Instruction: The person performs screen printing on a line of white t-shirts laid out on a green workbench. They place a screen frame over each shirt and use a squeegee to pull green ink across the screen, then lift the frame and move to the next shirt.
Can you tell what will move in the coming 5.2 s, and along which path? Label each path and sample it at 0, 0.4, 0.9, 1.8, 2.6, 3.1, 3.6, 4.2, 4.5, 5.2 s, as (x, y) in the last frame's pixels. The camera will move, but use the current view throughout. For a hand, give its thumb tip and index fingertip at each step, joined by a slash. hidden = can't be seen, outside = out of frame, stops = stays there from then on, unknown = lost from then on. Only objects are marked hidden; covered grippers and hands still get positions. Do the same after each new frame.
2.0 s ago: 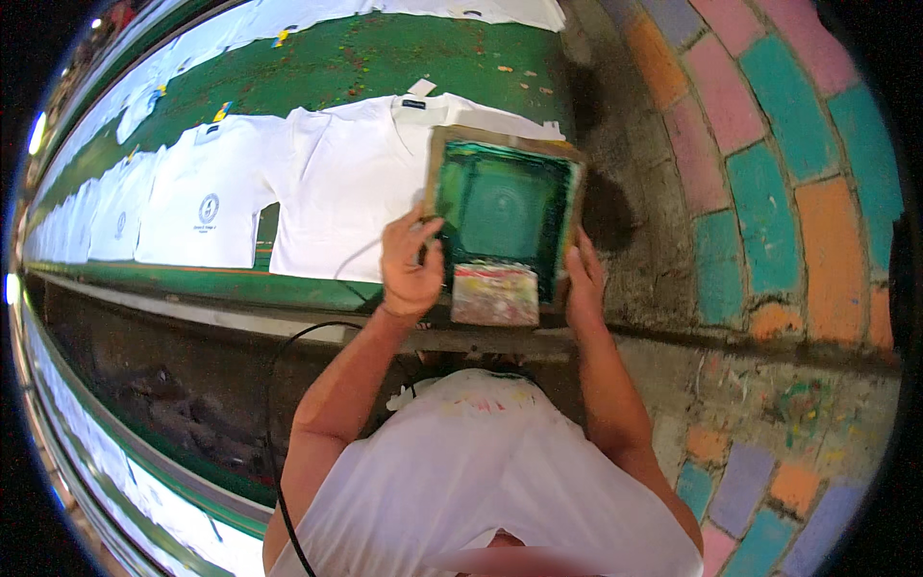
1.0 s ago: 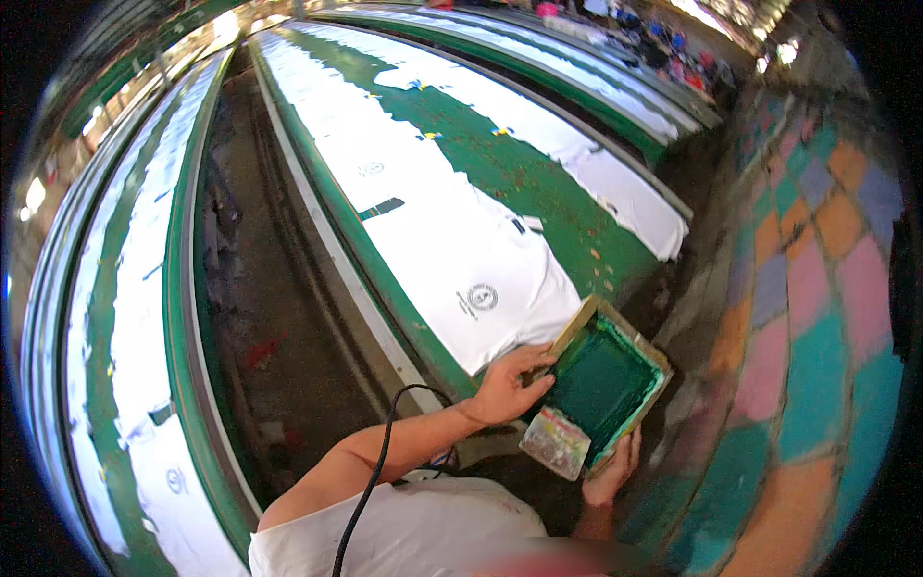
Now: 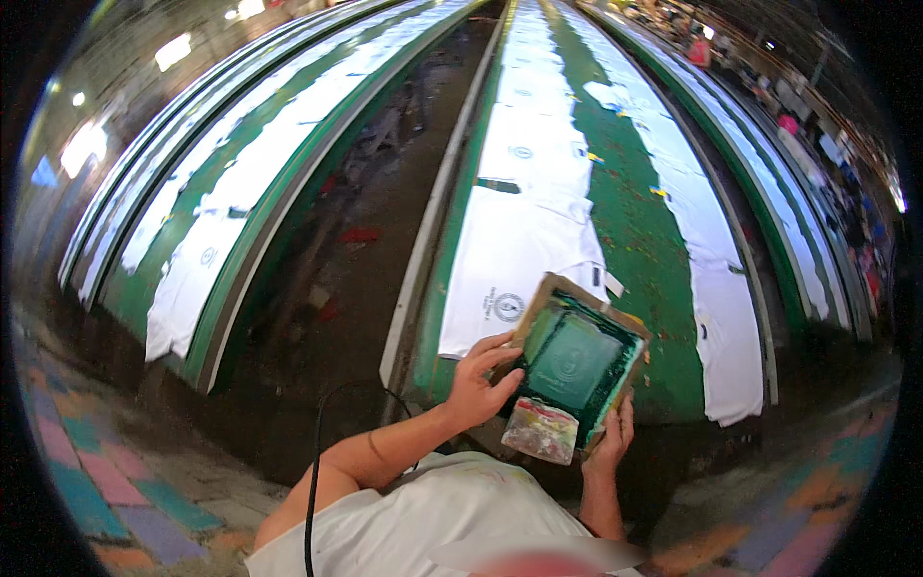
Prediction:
wooden screen printing frame with green mesh: (571, 362) (601, 361) (663, 363) (739, 352) (779, 353) (791, 351) (806, 324) (806, 316) (801, 321) (766, 344)
paint-stained squeegee: (541, 430) (565, 427) (631, 422) (727, 405) (779, 398) (791, 392) (810, 361) (811, 347) (809, 345) (779, 347)
left hand: (516, 375)/(517, 351) (547, 366)/(549, 342) (623, 365)/(624, 344) (718, 357)/(717, 355) (776, 368)/(776, 364) (787, 363)/(788, 357) (809, 343)/(809, 337) (810, 341)/(810, 336) (805, 352)/(808, 344) (775, 374)/(775, 373)
right hand: (609, 410)/(619, 390) (628, 416)/(643, 393) (678, 413)/(688, 391) (753, 391)/(754, 373) (787, 374)/(781, 359) (798, 370)/(794, 355) (813, 338)/(807, 326) (814, 313)/(804, 300) (807, 307)/(796, 296) (768, 313)/(756, 308)

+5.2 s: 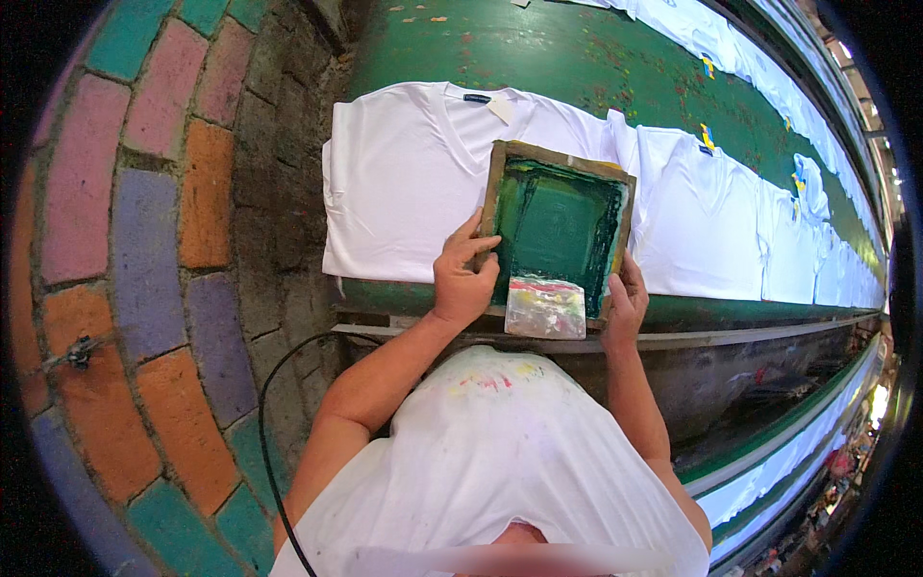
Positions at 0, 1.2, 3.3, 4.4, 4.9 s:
wooden screen printing frame with green mesh: (555, 231) (538, 234) (536, 239) (531, 238) (524, 238)
paint-stained squeegee: (545, 307) (534, 309) (538, 283) (535, 293) (538, 199)
left hand: (492, 257)/(496, 238) (477, 263)/(479, 246) (462, 210)/(500, 159) (457, 207)/(494, 161) (451, 208)/(490, 158)
right hand: (612, 274)/(618, 248) (591, 278)/(605, 248) (565, 304)/(546, 282) (552, 313)/(531, 289) (562, 217)/(541, 196)

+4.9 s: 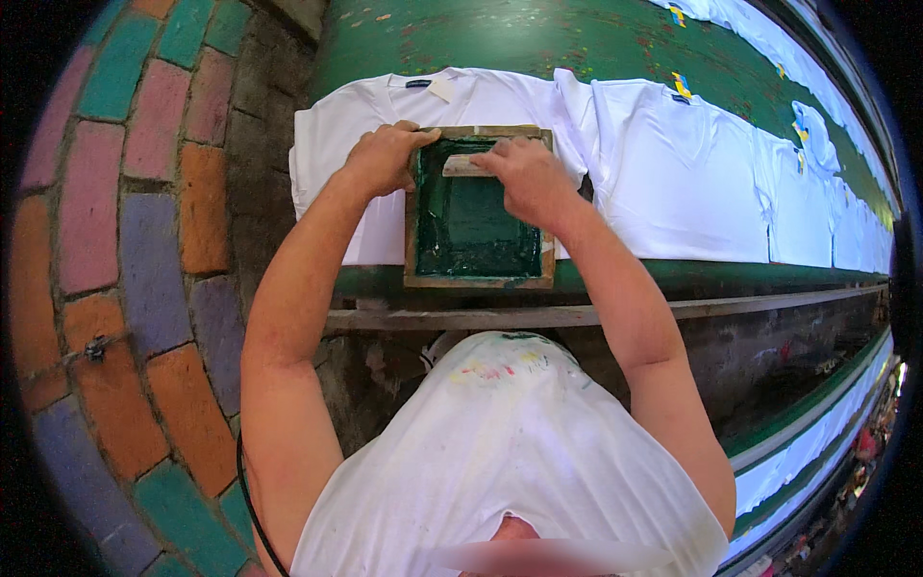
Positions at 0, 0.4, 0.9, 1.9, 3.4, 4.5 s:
wooden screen printing frame with green mesh: (480, 206) (485, 203) (487, 205) (480, 204) (718, 220) (708, 216)
paint-stained squeegee: (477, 164) (483, 259) (484, 181) (486, 276) (721, 276) (709, 272)
left hand: (404, 186)/(436, 134) (410, 183)/(440, 134) (413, 182)/(441, 133) (415, 227)/(425, 204) (683, 240)/(694, 224) (674, 233)/(681, 223)
right hand: (506, 179)/(479, 161) (516, 261)/(482, 249) (519, 191)/(485, 173) (550, 253)/(567, 213) (751, 253)/(751, 234) (734, 254)/(741, 229)

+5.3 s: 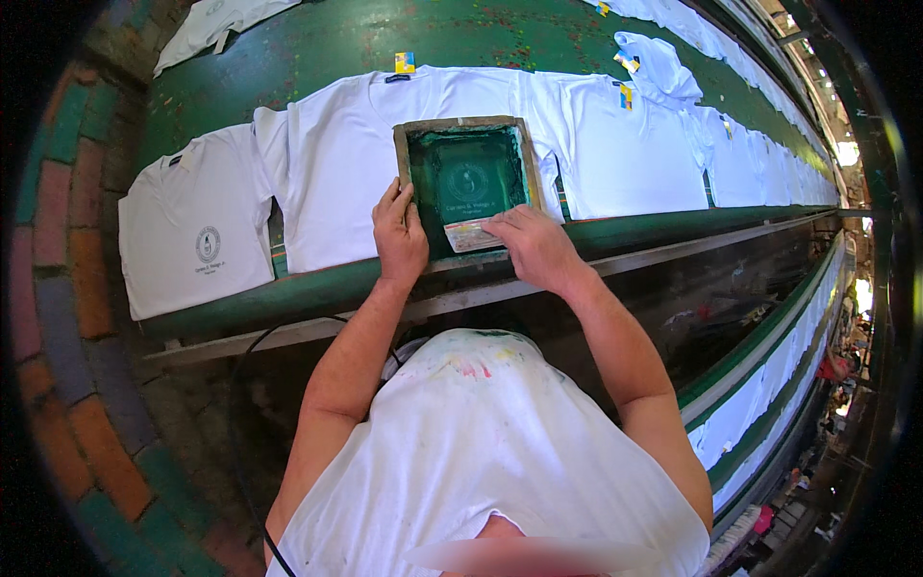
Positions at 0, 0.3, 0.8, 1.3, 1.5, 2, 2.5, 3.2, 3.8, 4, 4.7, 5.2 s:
wooden screen printing frame with green mesh: (469, 189) (467, 189) (456, 194) (455, 196) (458, 193) (463, 191) (464, 191) (467, 189) (627, 181) (672, 188) (658, 180) (655, 183)
paint-stained squeegee: (480, 232) (480, 196) (461, 181) (463, 185) (459, 159) (470, 174) (472, 223) (478, 259) (633, 238) (677, 239) (669, 228) (666, 230)
left hand: (415, 207)/(412, 185) (407, 210)/(407, 178) (387, 222)/(389, 187) (384, 222)/(388, 189) (389, 221)/(389, 185) (393, 217)/(394, 180) (399, 219)/(393, 186) (405, 228)/(413, 201) (586, 198)/(591, 176) (641, 205)/(651, 183) (635, 201)/(640, 189) (632, 202)/(634, 190)
right hand: (510, 242)/(491, 225) (507, 194)/(487, 183) (492, 191)/(467, 178) (492, 181)/(469, 176) (488, 166)/(462, 155) (498, 175)/(473, 166) (503, 229)/(474, 217) (532, 213)/(534, 187) (668, 209)/(662, 189) (704, 215)/(697, 200) (688, 203)/(685, 188) (684, 204)/(683, 191)

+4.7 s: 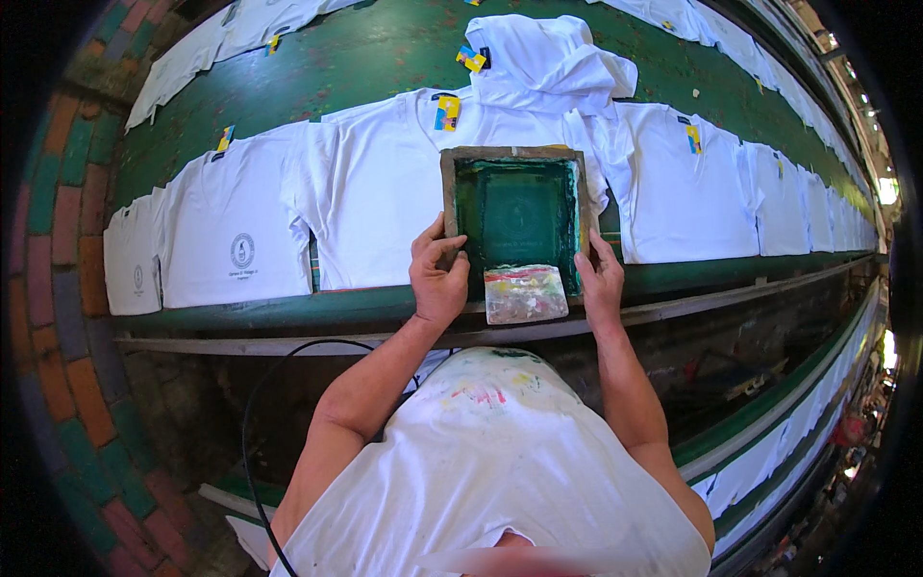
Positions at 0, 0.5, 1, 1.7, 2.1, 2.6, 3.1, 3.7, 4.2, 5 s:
paint-stained squeegee: (525, 293) (520, 296) (518, 296) (520, 292) (526, 268) (572, 202) (505, 223) (511, 181) (520, 259) (517, 228)
left hand: (460, 256)/(464, 240) (457, 257)/(458, 241) (455, 256)/(454, 241) (436, 209)/(453, 155) (449, 193)/(466, 162) (459, 185)/(469, 169) (453, 194)/(472, 160) (430, 216)/(442, 157) (435, 214)/(433, 159) (440, 209)/(431, 171)
right hand: (577, 254)/(587, 230) (572, 257)/(584, 234) (569, 257)/(583, 233) (533, 320)/(522, 294) (546, 283)/(538, 260) (564, 220)/(580, 206) (523, 238)/(511, 217) (534, 191)/(512, 181) (543, 269)/(516, 254) (541, 239)/(513, 223)

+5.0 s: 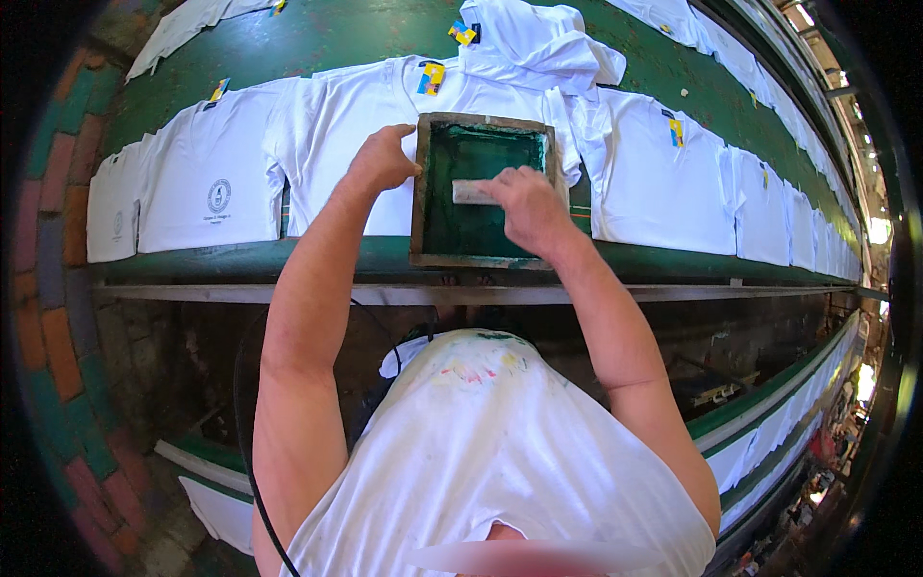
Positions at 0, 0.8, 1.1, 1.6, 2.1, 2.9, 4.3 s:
wooden screen printing frame with green mesh: (485, 189) (483, 192) (486, 191) (614, 200) (715, 244) (683, 213) (686, 213)
paint-stained squeegee: (486, 192) (485, 249) (484, 260) (607, 266) (708, 293) (685, 264) (701, 253)
left hand: (414, 170)/(410, 134) (421, 204)/(430, 175) (418, 213)/(433, 191) (557, 211)/(567, 190) (684, 253)/(697, 240) (654, 230)/(661, 219) (645, 216)/(651, 198)
right hand: (509, 205)/(482, 186) (536, 231)/(548, 200) (545, 222)/(553, 203) (657, 240)/(661, 218) (734, 279)/(734, 264) (705, 246)/(711, 227) (711, 270)/(708, 254)

